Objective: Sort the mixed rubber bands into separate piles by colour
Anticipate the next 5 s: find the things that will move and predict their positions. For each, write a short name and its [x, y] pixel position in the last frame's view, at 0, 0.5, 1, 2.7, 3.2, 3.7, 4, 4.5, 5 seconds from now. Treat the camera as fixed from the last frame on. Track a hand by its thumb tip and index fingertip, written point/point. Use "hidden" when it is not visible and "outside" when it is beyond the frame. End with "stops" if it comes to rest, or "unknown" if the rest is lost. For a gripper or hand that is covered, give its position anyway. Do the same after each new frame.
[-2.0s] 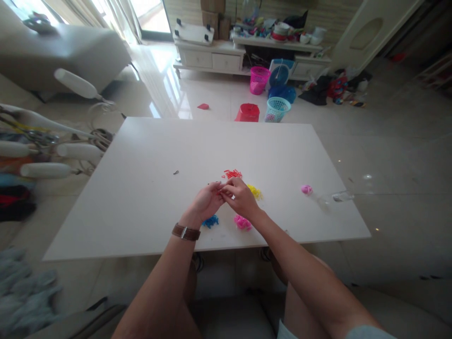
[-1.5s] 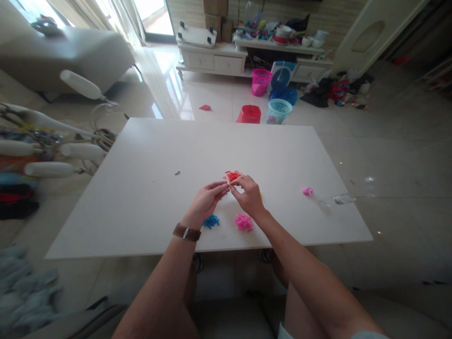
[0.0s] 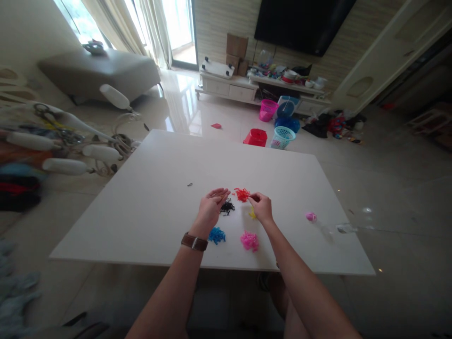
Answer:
black rubber band: [190, 185] [190, 185] [190, 185] [190, 185] [190, 185] [213, 193] [228, 199] hidden hidden
left hand: [224, 198]/[222, 190] [217, 195]/[221, 189] [229, 198]/[231, 196] [230, 197]/[236, 197] [210, 187]/[215, 184] [204, 186]/[209, 183] [205, 187]/[209, 183] [212, 186]/[217, 187] [228, 193]/[232, 194]
right hand: [249, 197]/[248, 199] [246, 187]/[246, 187] [229, 197]/[222, 196] [267, 207]/[262, 205] unknown

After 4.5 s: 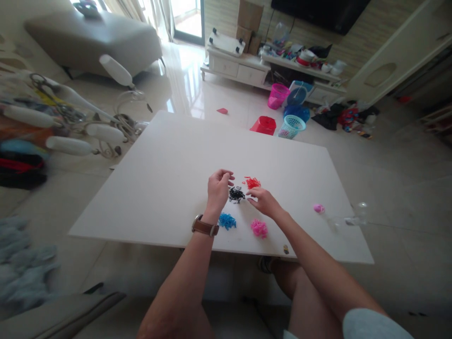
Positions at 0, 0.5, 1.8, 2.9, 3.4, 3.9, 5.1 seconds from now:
small clear glass bottle: [352, 221] [352, 221] [267, 199] [249, 190] [249, 190] [248, 190] [250, 199]
left hand: [228, 174]/[232, 175] [244, 181]/[247, 182] [269, 207]/[273, 189] [259, 195]/[258, 184] [259, 196]/[258, 184] [258, 195]/[258, 184] [253, 204]/[258, 197]
right hand: [249, 199]/[246, 197] [374, 222]/[376, 217] [276, 204]/[278, 194] unknown

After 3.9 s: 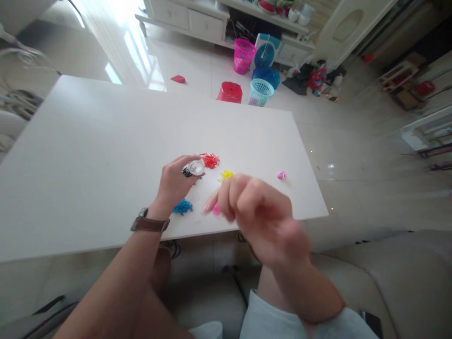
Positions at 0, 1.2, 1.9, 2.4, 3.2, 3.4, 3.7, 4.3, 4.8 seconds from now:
small clear glass bottle: [196, 169] [204, 178] [210, 188] [209, 191] stops
pinch of pink rubber bands: hidden [222, 200] [220, 191] [217, 190] [214, 190] stops
left hand: [203, 172]/[202, 159] [203, 184]/[208, 174] [211, 193]/[214, 190] [209, 199]/[211, 196] [210, 202]/[214, 192] [210, 203]/[215, 194] [210, 203]/[215, 195] [210, 204]/[210, 199] [213, 204]/[208, 201]
right hand: [226, 247]/[226, 237] [226, 201]/[221, 203] [223, 190]/[219, 190] [218, 189]/[219, 191] [216, 189]/[217, 192] [218, 190]/[220, 189] [216, 191]/[220, 193] [217, 190]/[217, 191] [217, 186]/[217, 185]

